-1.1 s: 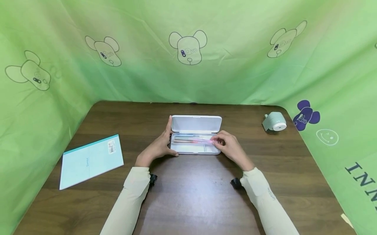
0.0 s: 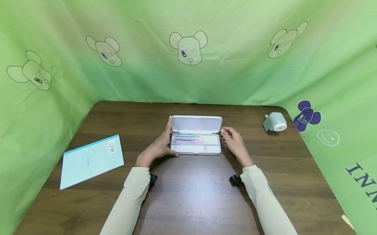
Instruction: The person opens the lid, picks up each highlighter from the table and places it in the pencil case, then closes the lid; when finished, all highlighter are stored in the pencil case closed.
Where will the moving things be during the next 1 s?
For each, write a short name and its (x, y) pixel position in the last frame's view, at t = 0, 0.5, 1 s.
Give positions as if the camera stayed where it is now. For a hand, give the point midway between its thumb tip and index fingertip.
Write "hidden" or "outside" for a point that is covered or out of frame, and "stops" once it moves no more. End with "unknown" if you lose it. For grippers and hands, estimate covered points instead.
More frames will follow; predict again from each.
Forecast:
right hand: (225, 129) (222, 129) (221, 140)

